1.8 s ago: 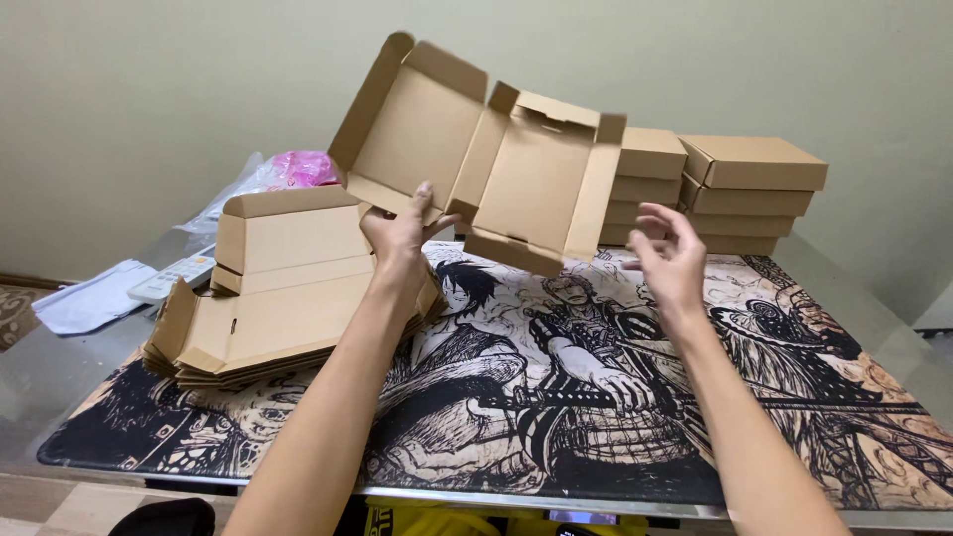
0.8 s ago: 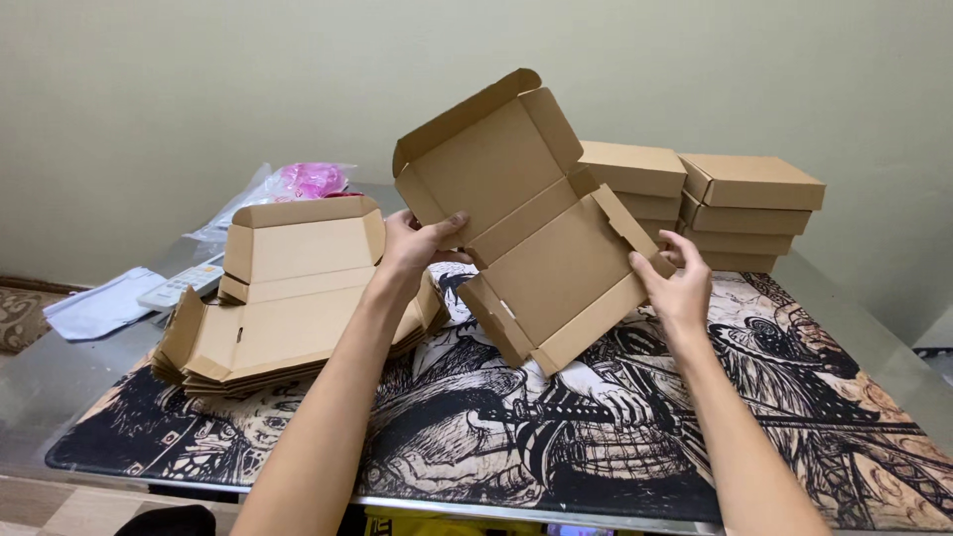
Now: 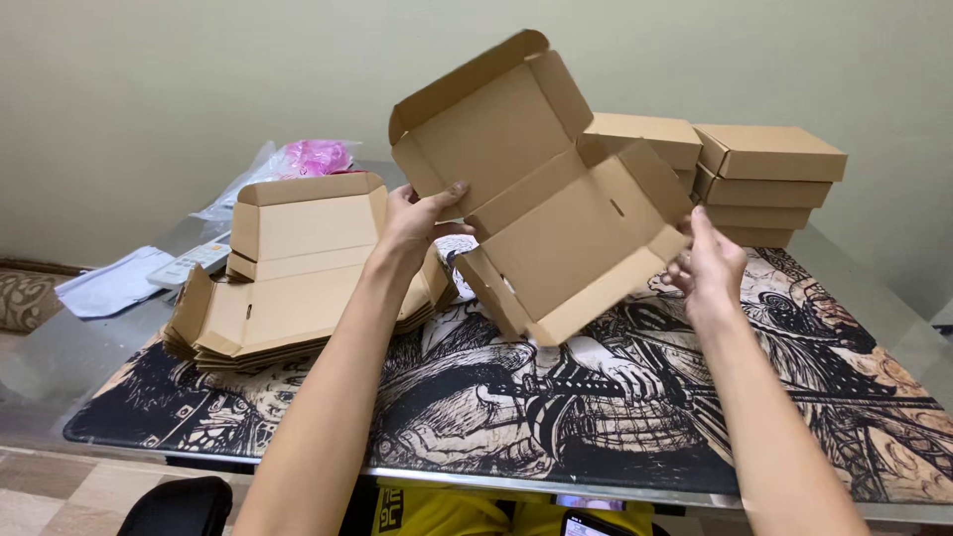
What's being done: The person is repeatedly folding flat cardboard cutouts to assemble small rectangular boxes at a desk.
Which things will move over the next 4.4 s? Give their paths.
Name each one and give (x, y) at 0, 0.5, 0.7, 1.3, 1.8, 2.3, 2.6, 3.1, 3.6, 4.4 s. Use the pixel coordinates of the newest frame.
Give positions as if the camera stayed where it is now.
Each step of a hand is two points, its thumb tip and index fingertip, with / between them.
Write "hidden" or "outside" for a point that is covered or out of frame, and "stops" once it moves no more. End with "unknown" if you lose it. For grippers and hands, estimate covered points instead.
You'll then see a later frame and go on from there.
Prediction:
brown cardboard folding box: (533, 194) (498, 154) (513, 150) (548, 180) (530, 175) (561, 141) (599, 143) (544, 170) (571, 166) (618, 156)
left hand: (469, 182)/(454, 181) (445, 176)/(422, 189) (468, 187)/(442, 196) (498, 197)/(494, 202) (487, 192)/(484, 200) (520, 195)/(515, 196) (532, 210)/(519, 197) (548, 236)/(546, 254) (541, 233)/(543, 242) (555, 220)/(548, 237)
right hand: (700, 210)/(686, 228) (582, 230)/(612, 177) (590, 233)/(635, 171) (582, 243)/(603, 191) (573, 272)/(589, 196) (605, 228)/(640, 212) (593, 244)/(610, 215) (553, 263)/(579, 233) (550, 274)/(585, 220) (561, 235)/(577, 241)

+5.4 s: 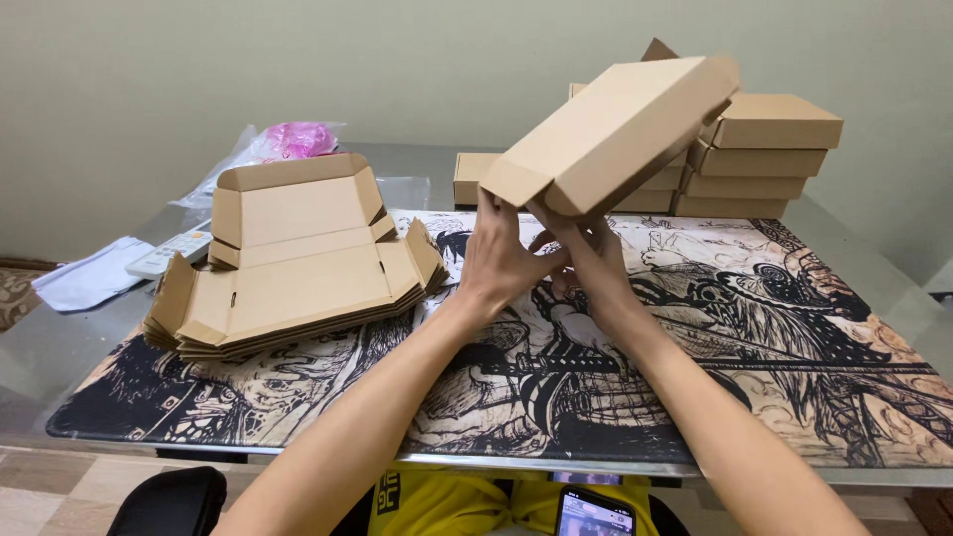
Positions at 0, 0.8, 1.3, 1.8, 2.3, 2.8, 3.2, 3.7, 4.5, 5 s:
brown cardboard folding box: (614, 137) (598, 134) (596, 144) (592, 171) (616, 164) (631, 166) (628, 162) (624, 148) (637, 134) (574, 179)
left hand: (569, 250)/(518, 177) (474, 158)/(506, 170) (462, 146)/(489, 161) (544, 185)/(508, 135) (555, 198)/(537, 149) (583, 229)/(581, 186) (586, 248)/(578, 207) (572, 214)/(540, 234) (601, 238)/(549, 192) (599, 270)/(555, 230)
right hand: (551, 212)/(563, 219) (653, 183)/(622, 176) (634, 195)/(582, 194) (627, 178)/(618, 209) (650, 175)/(634, 203) (658, 178)/(645, 208) (660, 169)/(633, 202) (680, 172)/(630, 190) (614, 213)/(626, 226) (593, 218)/(596, 215)

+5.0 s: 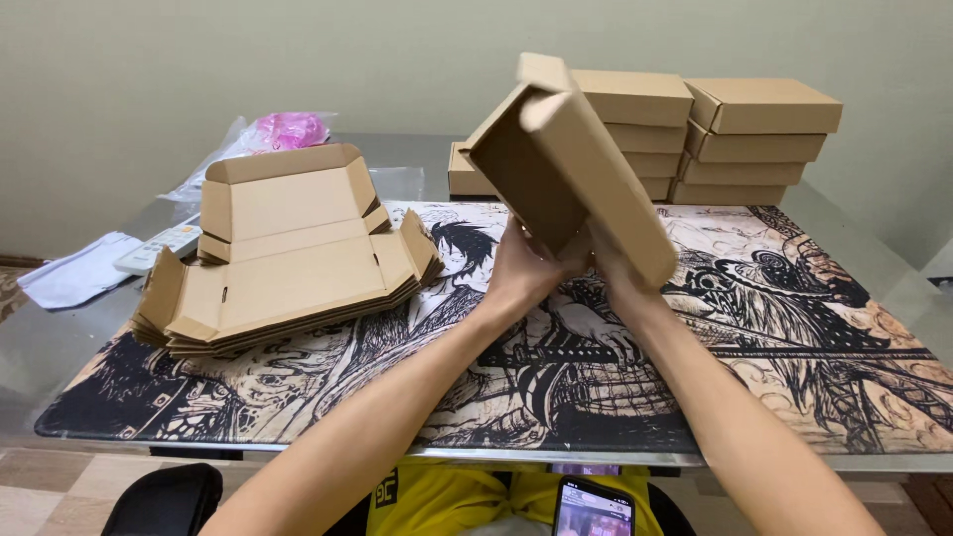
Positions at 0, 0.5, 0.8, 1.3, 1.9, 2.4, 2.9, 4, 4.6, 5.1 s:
brown cardboard folding box: (569, 167) (595, 169) (587, 158) (586, 171) (581, 157) (624, 172) (593, 134) (617, 155) (601, 161) (591, 158)
left hand: (595, 259)/(550, 219) (591, 270)/(568, 252) (586, 252)/(561, 253) (585, 269)/(564, 249) (587, 251)/(571, 248) (588, 266)/(572, 263) (583, 250)/(568, 249) (528, 182)/(493, 169) (528, 201)/(496, 171) (520, 182)/(501, 171)
right hand: (589, 206)/(592, 204) (583, 195)/(603, 203) (586, 208)/(602, 213) (575, 208)/(582, 212) (581, 200)/(580, 203) (572, 199)/(589, 208) (580, 209)/(580, 214) (659, 187)/(654, 206) (662, 190)/(646, 217) (660, 195)/(655, 187)

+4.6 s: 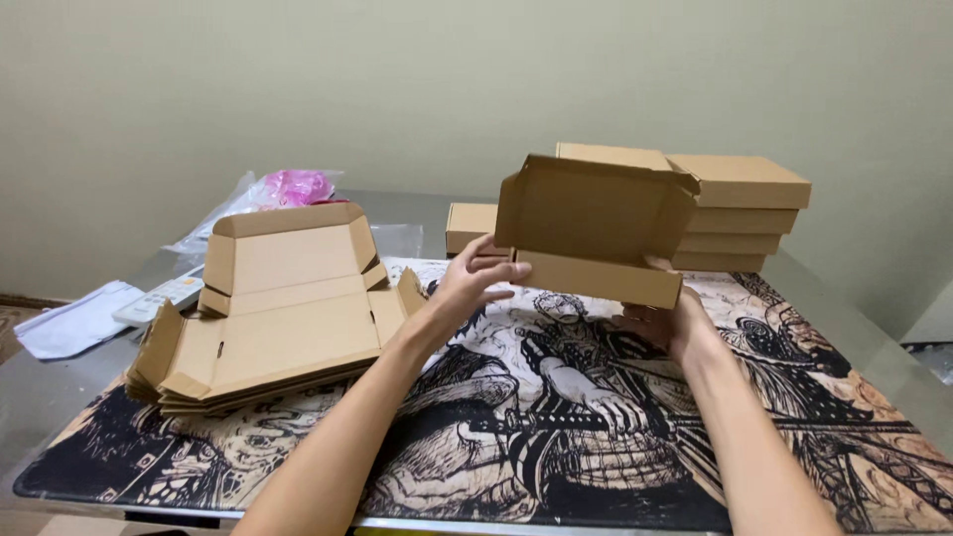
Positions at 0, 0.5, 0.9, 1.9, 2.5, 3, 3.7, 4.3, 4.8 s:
brown cardboard folding box: (593, 231) (583, 227) (575, 236) (582, 277) (582, 279) (569, 278) stops
left hand: (525, 268)/(495, 237) (518, 251)/(500, 236) (525, 265)/(503, 258) (546, 271)/(524, 226) (542, 270)/(523, 243) (533, 258)/(503, 231) (523, 254)/(489, 235) (525, 255)/(486, 220) (525, 253)/(486, 221)
right hand: (650, 257)/(636, 281) (648, 262)/(643, 254) (639, 262)/(633, 258) (660, 245)/(656, 242) (677, 238)/(664, 238) (662, 233)/(653, 234) (647, 241)/(644, 242) (645, 234)/(646, 242) (644, 232)/(644, 244)

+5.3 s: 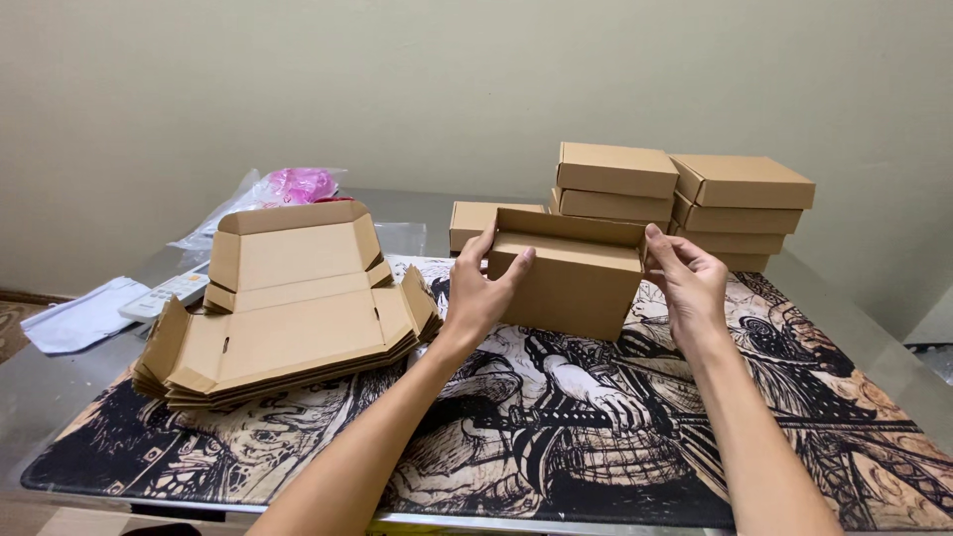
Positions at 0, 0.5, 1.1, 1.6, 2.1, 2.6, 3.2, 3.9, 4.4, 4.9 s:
brown cardboard folding box: (566, 275) (568, 274) (565, 282) (564, 281) (578, 217) (501, 204) (492, 201) (493, 212) stops
left hand: (531, 251)/(491, 217) (536, 254)/(496, 216) (531, 248)/(503, 227) (518, 240)/(505, 260) (545, 214)/(508, 185) (464, 227)/(456, 178) (463, 225)/(451, 194) (365, 224)/(344, 186) (194, 331)/(167, 330) (167, 327)/(166, 328)
right hand: (646, 227)/(646, 240) (651, 223)/(649, 238) (637, 249)/(634, 240) (641, 246)/(626, 267) (655, 210)/(637, 204) (552, 225)/(565, 194) (533, 245)/(549, 219) (527, 282)/(519, 272) (417, 323)/(425, 297) (420, 320)/(424, 290)

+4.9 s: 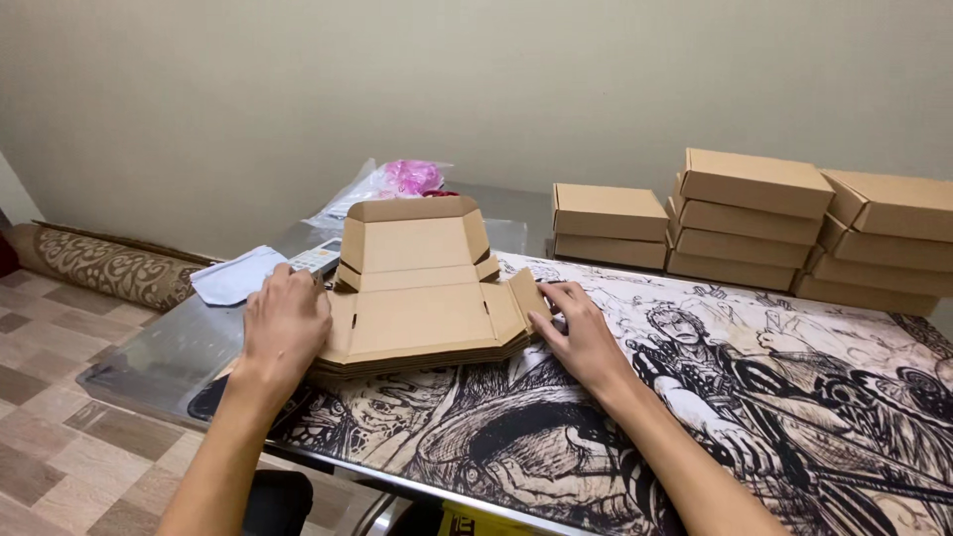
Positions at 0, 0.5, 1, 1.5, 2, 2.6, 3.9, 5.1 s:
brown cardboard folding box: (417, 283) (421, 269) (477, 192) (752, 173) (744, 228) (746, 189) (629, 206) (601, 176)
left hand: (314, 294)/(311, 294) (318, 260)/(332, 264) (326, 150)/(315, 137) (555, 133)/(556, 159) (579, 194)/(569, 176) (584, 214)/(562, 144) (581, 217)/(550, 220) (571, 210)/(553, 225)
right hand: (531, 317)/(536, 288) (532, 317)/(541, 281) (613, 255)/(619, 235) (756, 242)/(708, 231) (702, 268)/(695, 226) (735, 236)/(723, 204) (764, 247)/(821, 216) (722, 251)/(719, 256)

